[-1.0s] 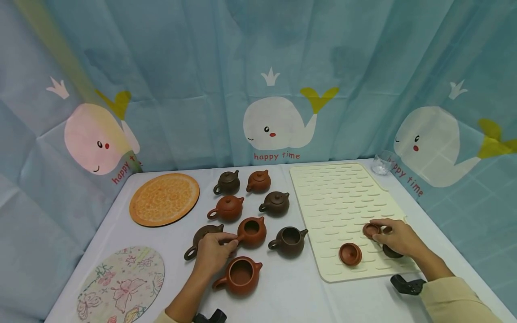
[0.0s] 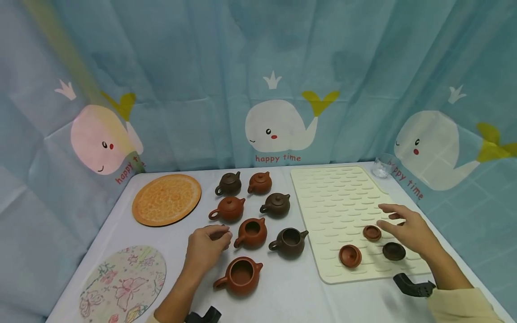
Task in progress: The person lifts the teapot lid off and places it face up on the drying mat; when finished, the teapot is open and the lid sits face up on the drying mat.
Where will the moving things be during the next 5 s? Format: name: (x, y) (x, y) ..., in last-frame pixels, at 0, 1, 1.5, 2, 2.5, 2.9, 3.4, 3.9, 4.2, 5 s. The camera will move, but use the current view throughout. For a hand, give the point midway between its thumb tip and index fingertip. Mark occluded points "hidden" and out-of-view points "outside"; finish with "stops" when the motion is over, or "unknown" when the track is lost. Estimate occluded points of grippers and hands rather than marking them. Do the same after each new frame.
left hand: (224, 233) (185, 238) (186, 245) stops
right hand: (375, 214) (340, 213) (319, 206) (288, 200) (258, 208) (243, 210) (224, 216) (209, 223) (203, 227) (198, 235)

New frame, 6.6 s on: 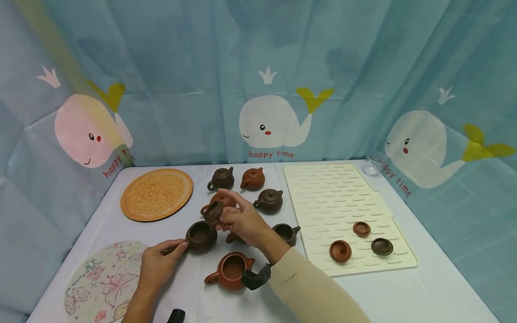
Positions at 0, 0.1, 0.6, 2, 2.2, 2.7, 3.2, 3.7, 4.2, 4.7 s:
dark brown teapot lid: (213, 212) (218, 211) (243, 207) (327, 207) (329, 208) (333, 215) (330, 221) stops
left hand: (179, 244) (179, 244) (178, 243) (178, 243) (178, 243) (179, 243) (178, 243) (178, 243) (176, 240) (175, 224)
right hand: (212, 207) (215, 206) (242, 205) (324, 208) (326, 209) (329, 217) (326, 222) (324, 223) (332, 215) (339, 199)

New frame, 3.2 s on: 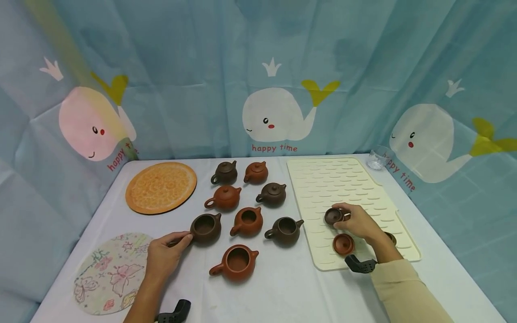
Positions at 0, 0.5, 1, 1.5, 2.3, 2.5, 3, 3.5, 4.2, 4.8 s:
left hand: (183, 236) (183, 236) (181, 233) (180, 218) (240, 185) (250, 181) (256, 185) (257, 190) (256, 196) (256, 196)
right hand: (330, 217) (327, 218) (335, 210) (343, 194) (318, 171) (304, 169) (280, 175) (269, 183) (269, 189) (270, 184)

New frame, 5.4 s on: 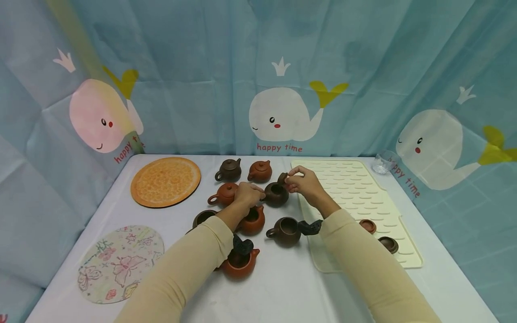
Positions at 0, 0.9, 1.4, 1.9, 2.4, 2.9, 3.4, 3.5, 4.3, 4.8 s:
small dark brown teapot lid: (283, 179) (294, 176) (307, 176) (326, 179) (345, 182) (353, 189) (359, 198) (360, 201) (362, 208) (362, 208)
right hand: (282, 179) (289, 173) (302, 176) (320, 179) (339, 182) (349, 189) (356, 198) (356, 200) (357, 207) (360, 207)

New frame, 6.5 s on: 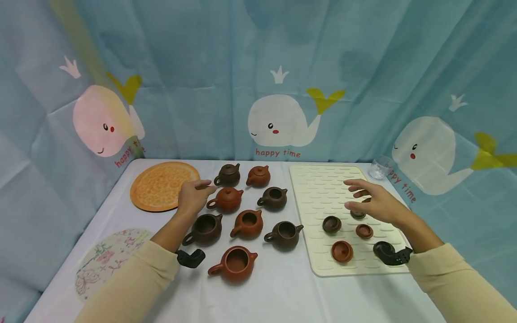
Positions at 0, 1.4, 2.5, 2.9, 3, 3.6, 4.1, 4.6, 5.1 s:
red clay teapot lid: (228, 193) (228, 193) (228, 193) (228, 193) (228, 193) (226, 193) (226, 190) (228, 185) (235, 181)
left hand: (206, 184) (208, 200) stops
right hand: (342, 194) (262, 183) (227, 184) (224, 185) (223, 185) (219, 192) (223, 187) (227, 184) (233, 176)

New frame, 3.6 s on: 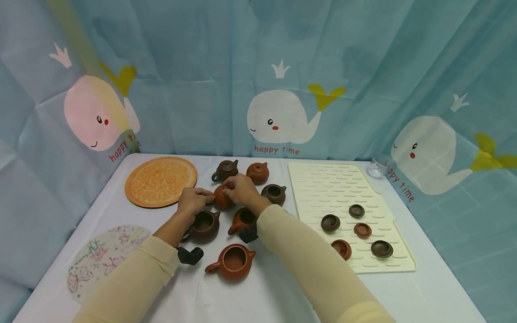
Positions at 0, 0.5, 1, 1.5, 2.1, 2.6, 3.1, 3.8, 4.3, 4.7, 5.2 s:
red clay teapot lid: (225, 190) (224, 188) (227, 183) (234, 179) (245, 175) (266, 172) (293, 173) (320, 187) (325, 195) (327, 202) (326, 203)
right hand: (217, 189) (221, 184) (225, 181) (232, 173) (241, 171) (260, 169) (288, 173) (315, 187) (321, 196) (322, 202) (323, 202)

